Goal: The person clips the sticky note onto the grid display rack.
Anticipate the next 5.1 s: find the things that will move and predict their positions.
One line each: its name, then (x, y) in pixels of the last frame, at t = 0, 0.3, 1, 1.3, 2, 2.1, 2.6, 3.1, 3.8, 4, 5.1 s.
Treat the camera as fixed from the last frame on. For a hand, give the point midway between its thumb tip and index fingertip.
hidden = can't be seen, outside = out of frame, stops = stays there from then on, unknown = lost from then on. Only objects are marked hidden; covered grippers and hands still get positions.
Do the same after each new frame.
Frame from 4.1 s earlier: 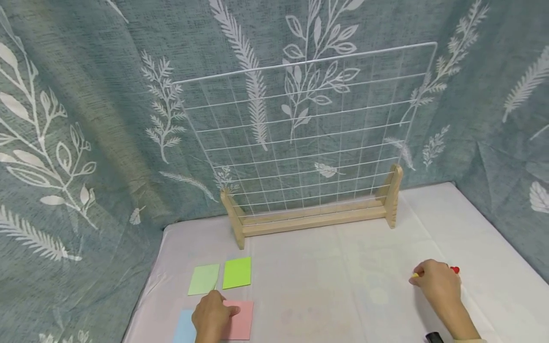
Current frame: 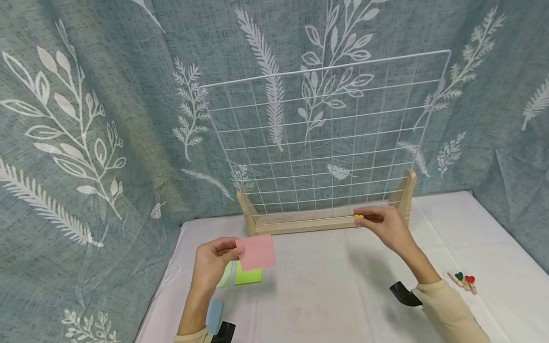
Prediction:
pink sticky note: (256, 252) (255, 248) (246, 233) (245, 224) (236, 209) (235, 206) (234, 197) (229, 187) (232, 169) (232, 165) (237, 132)
wooden clip with yellow heart: (358, 219) (357, 214) (344, 207) (339, 199) (333, 177) (332, 173) (329, 163) (325, 155) (311, 139) (306, 135) (278, 104)
left hand: (233, 243) (231, 238) (222, 224) (220, 216) (211, 201) (210, 199) (208, 189) (203, 179) (205, 161) (206, 156) (211, 123)
right hand: (341, 215) (339, 210) (327, 202) (323, 195) (318, 175) (316, 171) (313, 160) (309, 153) (297, 138) (292, 134) (264, 103)

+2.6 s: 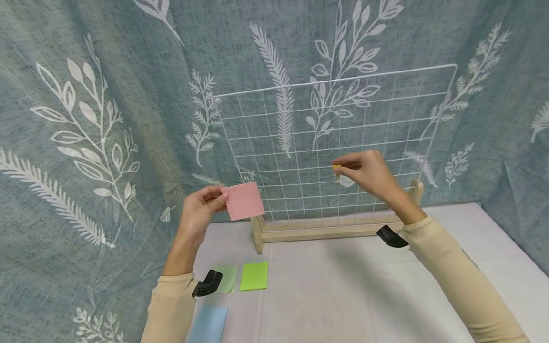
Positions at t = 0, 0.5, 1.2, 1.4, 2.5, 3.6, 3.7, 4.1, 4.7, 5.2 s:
pink sticky note: (243, 201) (239, 191) (242, 174) (242, 170) (248, 139) (252, 121) (252, 117) stops
wooden clip with yellow heart: (336, 170) (333, 162) (319, 146) (314, 143) (288, 112) (270, 79) (264, 74) (254, 83) (250, 85) (249, 88)
left hand: (219, 192) (214, 183) (217, 166) (217, 161) (223, 130) (226, 111) (226, 107) (227, 107) (226, 104) (225, 103)
right hand: (320, 167) (317, 160) (306, 145) (301, 141) (275, 112) (258, 73) (252, 69) (240, 75) (236, 79) (234, 81)

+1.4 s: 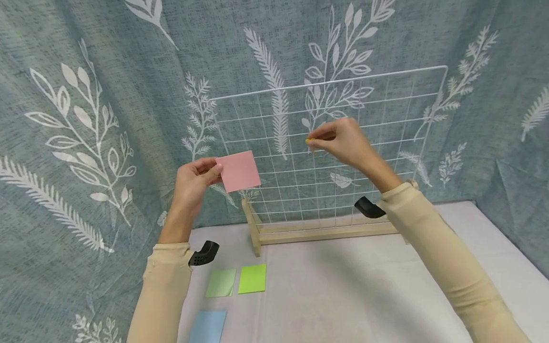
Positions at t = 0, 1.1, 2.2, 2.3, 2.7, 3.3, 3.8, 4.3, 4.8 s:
pink sticky note: (238, 171) (244, 141) (247, 123) (247, 119) stops
wooden clip with yellow heart: (310, 144) (283, 114) (265, 82) (259, 77) (249, 85) (246, 88) stops
left hand: (214, 163) (219, 132) (221, 113) (221, 110) (223, 109) (221, 107) stops
right hand: (296, 142) (270, 114) (253, 76) (247, 72) (236, 78) (231, 82) (230, 84) stops

